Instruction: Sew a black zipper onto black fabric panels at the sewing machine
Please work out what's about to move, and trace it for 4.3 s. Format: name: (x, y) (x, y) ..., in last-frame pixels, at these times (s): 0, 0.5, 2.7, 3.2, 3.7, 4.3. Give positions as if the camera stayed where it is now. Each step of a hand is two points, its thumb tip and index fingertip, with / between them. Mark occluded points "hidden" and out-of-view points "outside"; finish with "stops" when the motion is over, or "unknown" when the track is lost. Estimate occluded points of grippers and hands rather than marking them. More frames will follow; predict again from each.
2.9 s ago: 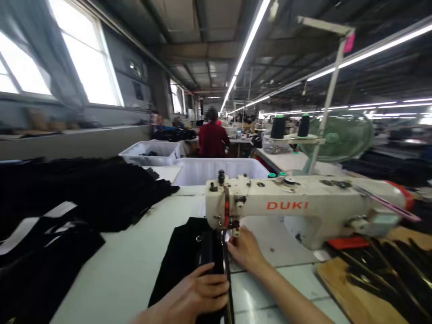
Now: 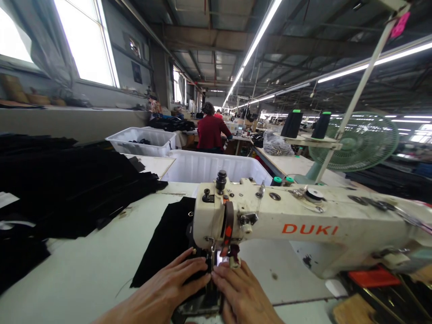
black fabric panel with strap: (175, 248) (177, 239) hidden (269, 299) (270, 314) (259, 301)
black zipper with gold teeth: (212, 268) (213, 264) hidden (226, 295) (218, 313) (216, 304)
plain black fabric panel: hidden hidden (77, 189) (118, 276) (138, 288) (166, 306)
left hand: outside/(215, 276) (193, 312)/(211, 264) (86, 197)/(83, 193) (151, 267)/(150, 270) unknown
right hand: (230, 299)/(210, 278) (230, 294)/(211, 264) unknown

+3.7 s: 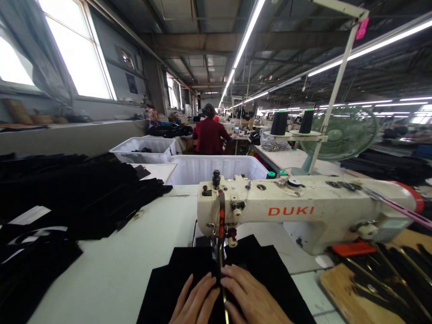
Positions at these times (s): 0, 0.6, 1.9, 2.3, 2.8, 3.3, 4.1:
black fabric panel with strap: (263, 281) (255, 273) (253, 269) (252, 268) (252, 267) (251, 261) (264, 299)
black zipper with gold teeth: (223, 283) (221, 278) (218, 272) (217, 273) (218, 272) (217, 266) (223, 296)
plain black fabric panel: (157, 271) (181, 281) (181, 272) (181, 273) (181, 272) (182, 267) outside
right hand: (226, 302)/(220, 284) (231, 280)/(219, 256) (225, 277)/(218, 263) (220, 277)/(218, 262) (220, 277)/(217, 261) (222, 265)/(216, 250) outside/(220, 319)

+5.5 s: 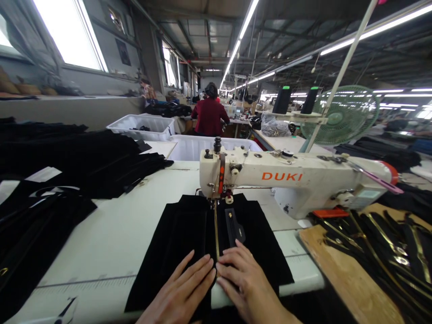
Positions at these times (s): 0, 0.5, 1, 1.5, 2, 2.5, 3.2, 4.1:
black fabric panel with strap: (251, 243) (247, 229) (243, 218) (242, 209) (240, 205) (245, 204) (243, 203) (242, 200)
black zipper with gold teeth: (217, 236) (215, 224) (214, 215) (214, 206) (214, 205) stops
plain black fabric panel: (175, 252) (178, 233) (180, 218) (183, 207) (185, 204) (185, 203) (183, 202) (186, 198)

